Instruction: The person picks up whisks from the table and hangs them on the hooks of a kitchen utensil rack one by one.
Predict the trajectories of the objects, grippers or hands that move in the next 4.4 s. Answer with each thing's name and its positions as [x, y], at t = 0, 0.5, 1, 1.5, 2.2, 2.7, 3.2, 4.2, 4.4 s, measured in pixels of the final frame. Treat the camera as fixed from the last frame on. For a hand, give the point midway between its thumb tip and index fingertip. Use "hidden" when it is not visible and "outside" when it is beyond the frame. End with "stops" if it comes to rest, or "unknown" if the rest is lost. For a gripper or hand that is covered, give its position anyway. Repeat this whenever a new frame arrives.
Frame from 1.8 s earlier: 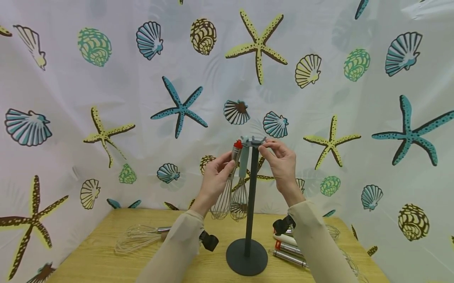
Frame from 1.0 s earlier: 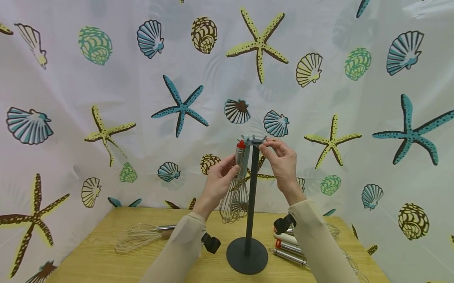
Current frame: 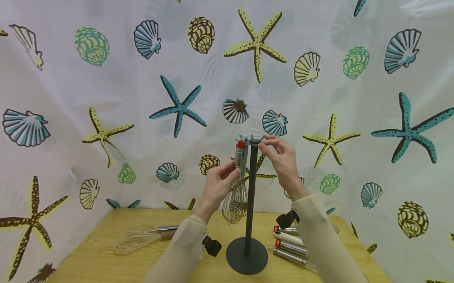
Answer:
left hand: [227, 163] [226, 165] [225, 167] [221, 169] [216, 170] [209, 176] [206, 178] [199, 189] [196, 192]

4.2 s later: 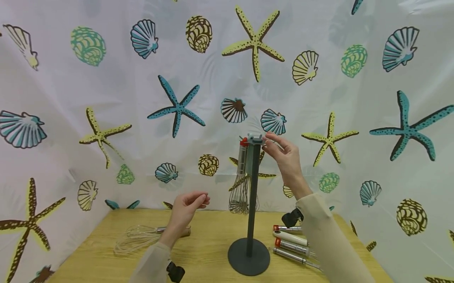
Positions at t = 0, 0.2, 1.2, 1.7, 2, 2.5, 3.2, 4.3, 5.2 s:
wooden-handled whisk: [150, 238] [150, 238] [150, 238] [150, 238] [150, 238] [150, 238] [153, 237] [152, 243] [152, 248]
left hand: [198, 189] [195, 192] [175, 203] [172, 209] [170, 210] [168, 213] [168, 218] [166, 226] [165, 232]

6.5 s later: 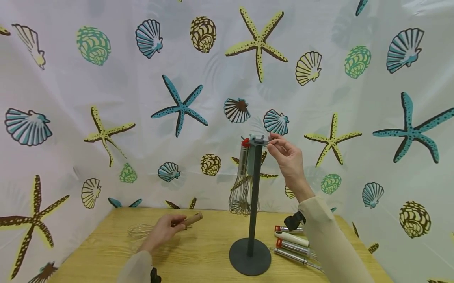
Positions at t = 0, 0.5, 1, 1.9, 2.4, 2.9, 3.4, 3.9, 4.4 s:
wooden-handled whisk: [172, 231] [175, 224] [180, 217] [189, 207] [193, 203] [198, 200] [201, 197] [206, 194] [211, 191]
left hand: [179, 213] [180, 205] [182, 198] [190, 189] [194, 185] [197, 182] [199, 179] [201, 177] [205, 174]

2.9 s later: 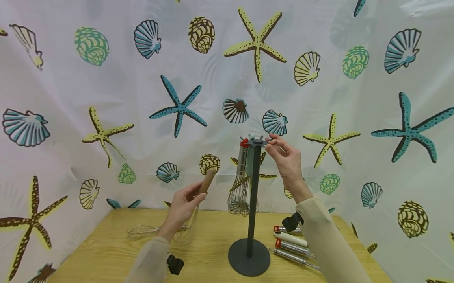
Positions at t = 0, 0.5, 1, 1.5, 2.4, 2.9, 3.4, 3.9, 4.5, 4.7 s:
wooden-handled whisk: [196, 200] [199, 198] [205, 194] [210, 192] [220, 186] [225, 181] [229, 180] [232, 176] [237, 176] [238, 176]
left hand: [196, 183] [198, 180] [200, 177] [203, 174] [211, 169] [215, 164] [219, 164] [221, 162] [226, 164] [226, 164]

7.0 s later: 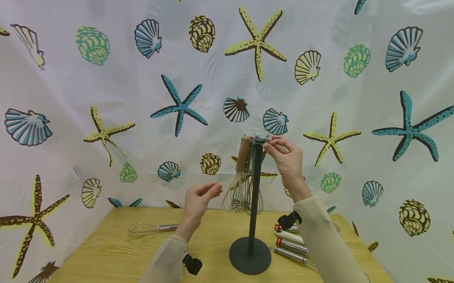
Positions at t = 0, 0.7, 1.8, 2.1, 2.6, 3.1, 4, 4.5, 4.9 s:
small all-steel whisk: [160, 228] [160, 228] [160, 228] [160, 228] [160, 228] [160, 228] [161, 228] [164, 234] [165, 238]
left hand: [210, 180] [201, 187] [178, 199] [173, 200] [169, 205] [165, 209] [163, 213] [164, 221] [166, 226]

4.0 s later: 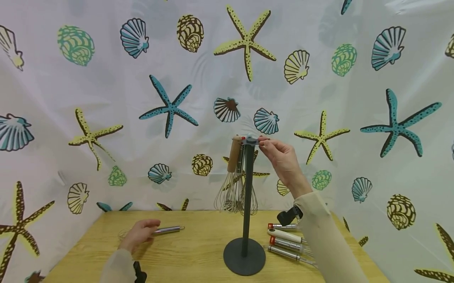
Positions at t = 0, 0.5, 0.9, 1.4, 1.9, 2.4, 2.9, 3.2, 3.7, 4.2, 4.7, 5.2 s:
small all-steel whisk: [152, 232] [155, 238] [156, 241] [157, 240] [162, 237] [167, 234] [170, 229] [173, 224] [176, 215] [181, 215] [185, 210] [188, 207]
left hand: [155, 216] [156, 225] [157, 230] [160, 230] [165, 226] [170, 222] [173, 214] [174, 208] [175, 200] [179, 200] [183, 194] [183, 190]

